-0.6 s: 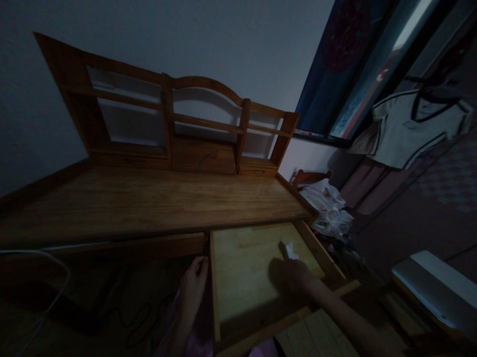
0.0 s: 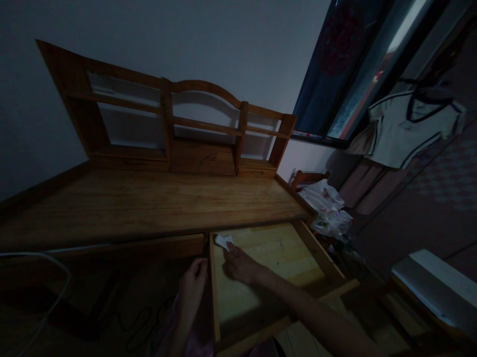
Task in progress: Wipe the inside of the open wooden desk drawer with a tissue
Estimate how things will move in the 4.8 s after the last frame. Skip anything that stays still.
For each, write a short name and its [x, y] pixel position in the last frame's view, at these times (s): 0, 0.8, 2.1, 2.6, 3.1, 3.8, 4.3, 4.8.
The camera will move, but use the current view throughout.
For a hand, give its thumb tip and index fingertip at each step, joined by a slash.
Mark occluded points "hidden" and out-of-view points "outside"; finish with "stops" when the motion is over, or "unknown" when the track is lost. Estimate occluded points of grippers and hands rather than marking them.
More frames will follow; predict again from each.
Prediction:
crumpled white tissue: [224, 241] [278, 244] hidden [255, 292] [226, 305] [315, 249] [314, 278] [313, 273]
right hand: [227, 267]/[225, 251] [279, 255]/[277, 255] unknown

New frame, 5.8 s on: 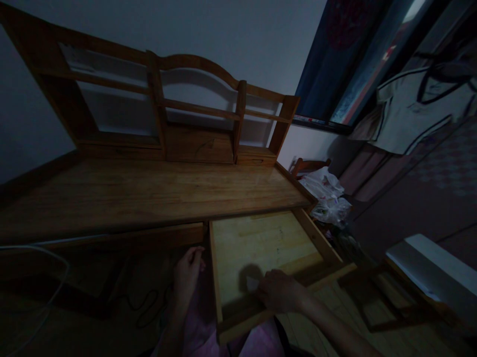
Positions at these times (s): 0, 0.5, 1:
crumpled white tissue: [252, 284] [251, 280] [266, 251]
left hand: [200, 250]/[204, 250] [203, 249]/[206, 250] [219, 246]/[221, 247]
right hand: [262, 295]/[264, 297] [252, 280]/[249, 284] [266, 260]/[265, 242]

